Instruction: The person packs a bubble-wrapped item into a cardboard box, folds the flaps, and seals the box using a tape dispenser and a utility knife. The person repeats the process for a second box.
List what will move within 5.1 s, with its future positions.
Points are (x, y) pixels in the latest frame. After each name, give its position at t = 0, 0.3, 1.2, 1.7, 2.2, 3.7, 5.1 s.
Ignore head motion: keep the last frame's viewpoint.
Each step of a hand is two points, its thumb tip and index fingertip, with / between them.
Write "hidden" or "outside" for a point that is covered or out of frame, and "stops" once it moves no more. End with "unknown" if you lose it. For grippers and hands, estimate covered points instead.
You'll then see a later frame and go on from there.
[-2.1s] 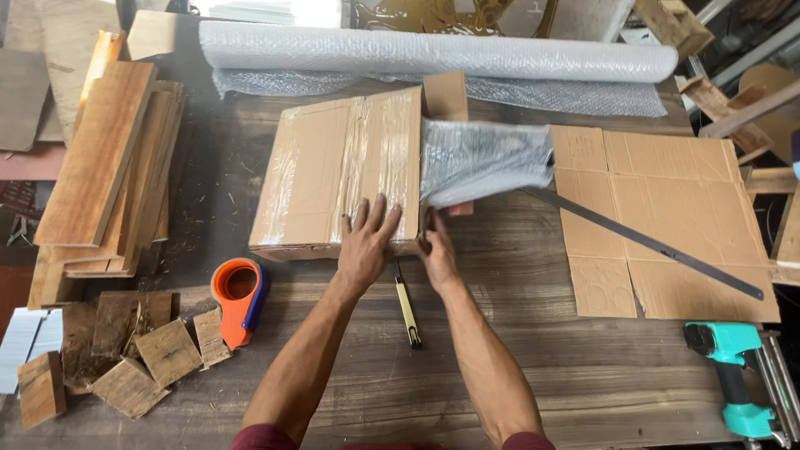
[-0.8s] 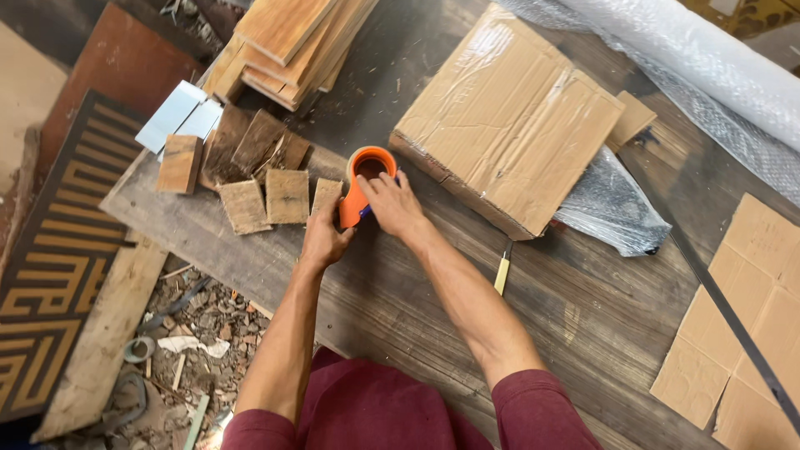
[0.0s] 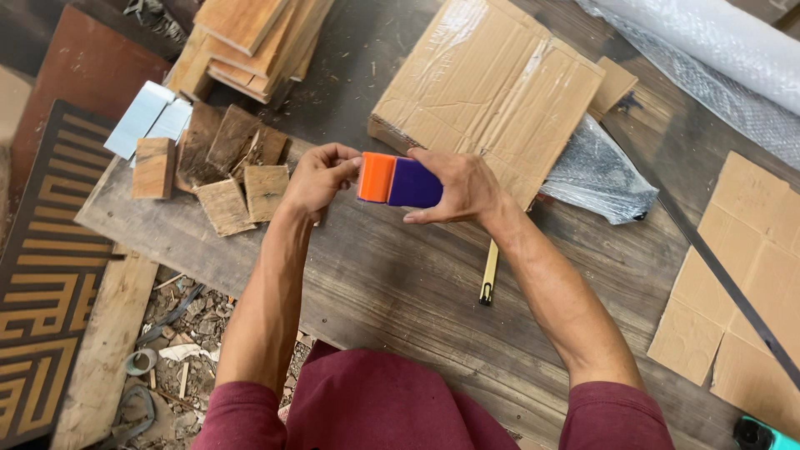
cardboard box with protruding bubble-wrapped item: (490, 100) (490, 100) (490, 100) (491, 99) (488, 103) (474, 104) (483, 102)
orange and blue tape dispenser: (402, 183) (453, 156) (507, 141) (499, 148) (504, 157) (577, 194) (600, 224)
left hand: (361, 161)/(361, 156) (394, 121)/(392, 115) (378, 98)/(378, 92) (412, 115)/(396, 90) (462, 155)/(466, 134) (506, 190)/(512, 161) (550, 218)/(511, 169)
right hand: (407, 213)/(407, 155) (457, 197)/(459, 145) (500, 177)/(516, 137) (484, 159)/(508, 148) (488, 165)/(504, 153) (555, 197)/(570, 186) (577, 226)/(598, 218)

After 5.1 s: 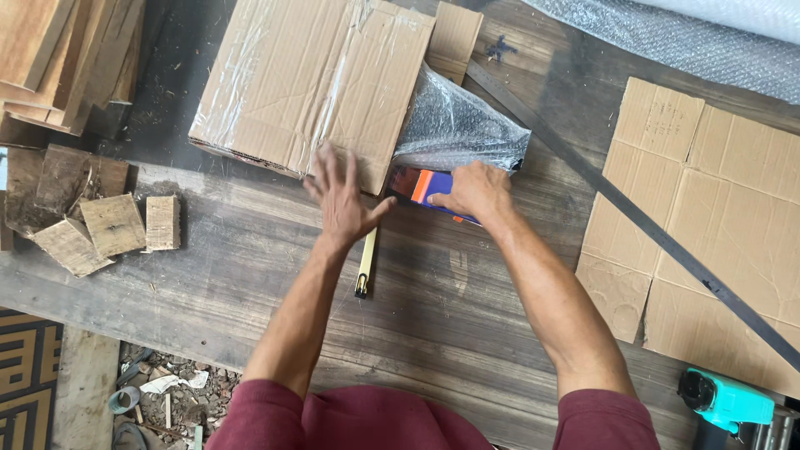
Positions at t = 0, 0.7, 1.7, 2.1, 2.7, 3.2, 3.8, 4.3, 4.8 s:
cardboard box with protruding bubble-wrapped item: (315, 85) (311, 85) (368, 73) (373, 86) (289, 108) (253, 102) (251, 106) (287, 96) (285, 87)
orange and blue tape dispenser: (441, 191) (446, 195) (529, 150) (509, 135) (423, 120) (387, 114) (392, 114) (403, 126) (387, 132)
left hand: (398, 195)/(352, 150) (363, 160)/(369, 172) (364, 115)/(428, 126) (330, 128)/(424, 147) (328, 166)/(332, 152) (311, 158)/(277, 134) (309, 159)/(275, 137) (327, 106)/(314, 41) (330, 124)/(300, 43)
right hand: (428, 197)/(459, 184) (435, 202)/(460, 188) (505, 160)/(538, 140) (466, 140)/(522, 112) (377, 130)/(445, 109) (334, 125)/(407, 95) (353, 131)/(424, 108) (368, 138)/(427, 138) (373, 146)/(405, 144)

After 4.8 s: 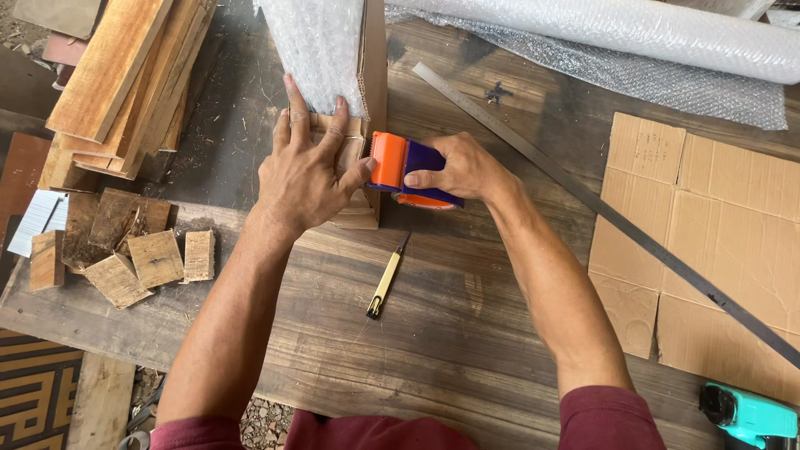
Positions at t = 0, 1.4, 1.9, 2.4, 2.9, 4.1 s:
cardboard box with protruding bubble-wrapped item: (344, 135) (401, 117) (388, 139) stops
orange and blue tape dispenser: (415, 169) (448, 182) (389, 186) (387, 194) (488, 202) (529, 226)
left hand: (371, 163)/(345, 100) (354, 165)/(323, 128) (337, 189)/(328, 172) (354, 187)/(330, 178) (372, 184)/(363, 160) (490, 221)/(492, 201)
right hand: (405, 181)/(429, 178) (424, 201)/(460, 177) (375, 208)/(410, 178) (370, 211)/(405, 186) (470, 216)/(502, 194) (499, 236)/(536, 225)

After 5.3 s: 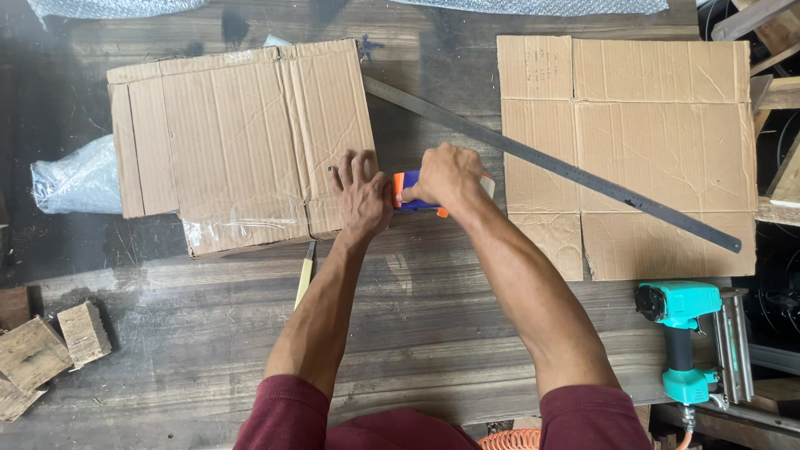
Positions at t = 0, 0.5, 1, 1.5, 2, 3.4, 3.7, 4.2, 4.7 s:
cardboard box with protruding bubble-wrapped item: (244, 145) (247, 143) (246, 143) (252, 145) (251, 145) (221, 192) (196, 170) (224, 147) (271, 238)
orange and blue tape dispenser: (419, 190) (435, 165) (458, 191) stops
left hand: (392, 186)/(387, 186) (394, 190)/(388, 184) (383, 198)/(367, 140) (383, 179)/(370, 150) (382, 178)/(365, 148) (219, 230)/(178, 265) (223, 235)/(138, 257) (164, 253)/(35, 183) (176, 252)/(146, 207)
right hand: (398, 198)/(438, 178) (422, 171)/(452, 162) (442, 211)/(454, 187) (347, 249)/(379, 182) (355, 237)/(376, 182) (307, 250)/(340, 216) (308, 233)/(356, 163) (333, 135)/(401, 82) (339, 195)/(369, 180)

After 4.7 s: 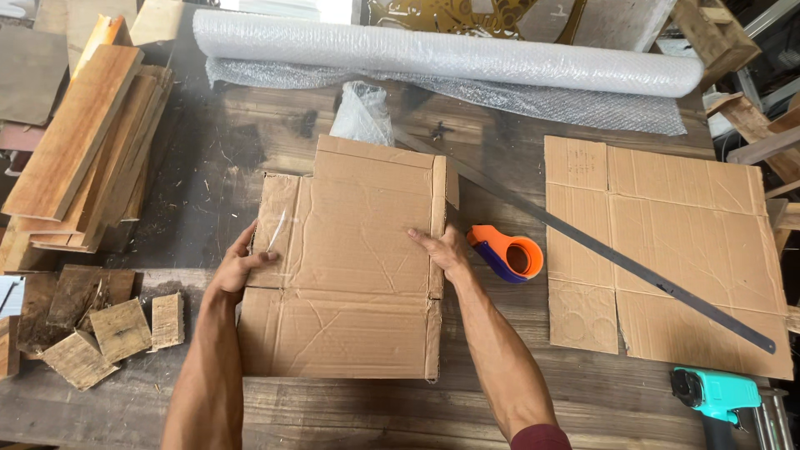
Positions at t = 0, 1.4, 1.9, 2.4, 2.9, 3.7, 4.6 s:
cardboard box with protruding bubble-wrapped item: (350, 262) (339, 214) (335, 221) (335, 221) (335, 221) (323, 266) (323, 321)
yellow utility knife: (357, 316) (357, 316) (368, 313) (385, 354) (393, 241) (390, 251) (387, 264)
left hand: (275, 260)/(258, 221) (291, 232)/(248, 214) (354, 340)/(355, 334) (367, 369)/(365, 352) (311, 276)/(297, 260) (301, 290)/(271, 251) (319, 243)/(302, 213)
right hand: (412, 236)/(434, 230) (388, 306)/(413, 272) (357, 339)/(356, 321) (387, 386)/(384, 362) (391, 267)/(398, 262) (385, 272)/(401, 266) (377, 285)/(386, 290)

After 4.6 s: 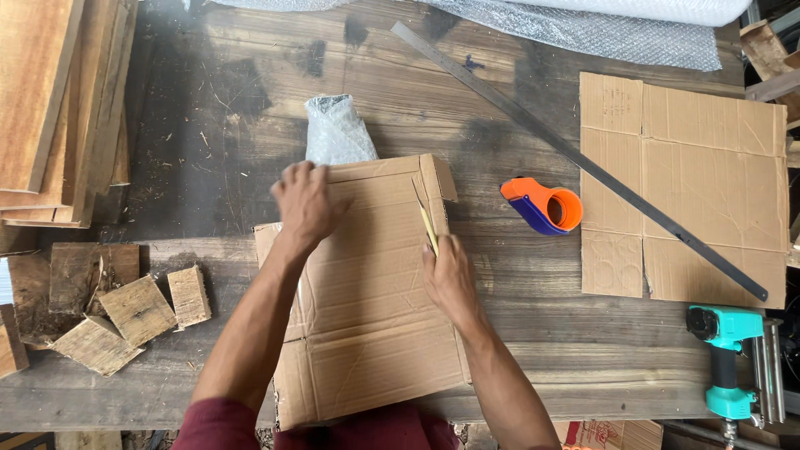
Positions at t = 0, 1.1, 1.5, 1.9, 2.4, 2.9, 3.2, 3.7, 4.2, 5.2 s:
yellow utility knife: (428, 225) (390, 167) (390, 172) (395, 175) (393, 171) (396, 182) (396, 185) (402, 204) (400, 205) (401, 214)
left hand: (350, 205)/(328, 172) (377, 153)/(365, 164) (377, 153)/(365, 163) (377, 155)/(367, 166) (378, 150)/(369, 169) (378, 152)/(370, 172) (378, 152)/(371, 171) (377, 152)/(370, 171) (375, 151)/(370, 173) (376, 146)/(370, 165)
right hand: (424, 251)/(431, 254) (396, 203)/(393, 175) (397, 205)/(394, 183) (401, 205)/(396, 185) (398, 197)/(394, 182) (401, 211)/(398, 194) (399, 209)/(397, 192) (409, 236)/(404, 215) (410, 232)/(404, 216) (413, 244)/(407, 223)

